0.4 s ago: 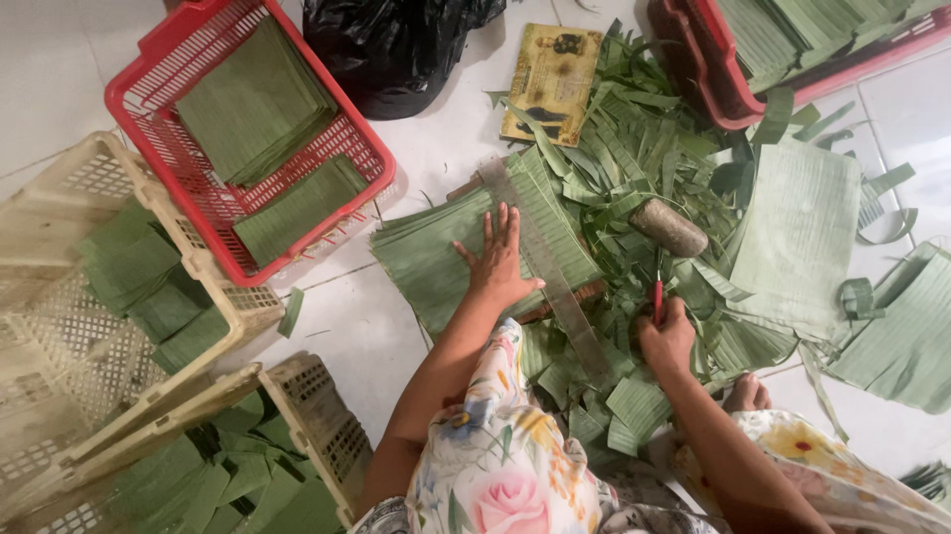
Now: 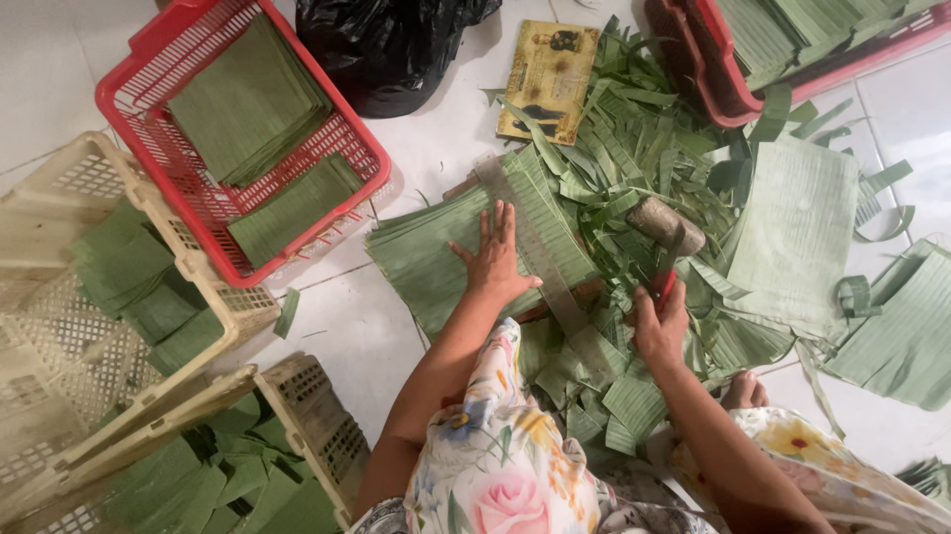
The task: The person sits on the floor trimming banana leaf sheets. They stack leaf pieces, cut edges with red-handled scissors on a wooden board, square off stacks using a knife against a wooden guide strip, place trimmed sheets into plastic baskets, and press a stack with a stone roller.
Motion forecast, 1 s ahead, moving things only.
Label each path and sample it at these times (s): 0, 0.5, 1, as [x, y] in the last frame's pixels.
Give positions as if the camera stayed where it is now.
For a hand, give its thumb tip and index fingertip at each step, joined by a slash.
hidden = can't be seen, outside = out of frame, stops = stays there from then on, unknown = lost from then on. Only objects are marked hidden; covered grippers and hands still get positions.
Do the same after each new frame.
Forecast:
red-handled cutter knife: [667, 279] [622, 284] [566, 220]
right hand: [638, 288]/[653, 284] [605, 292]/[618, 284] [563, 240]/[574, 228]

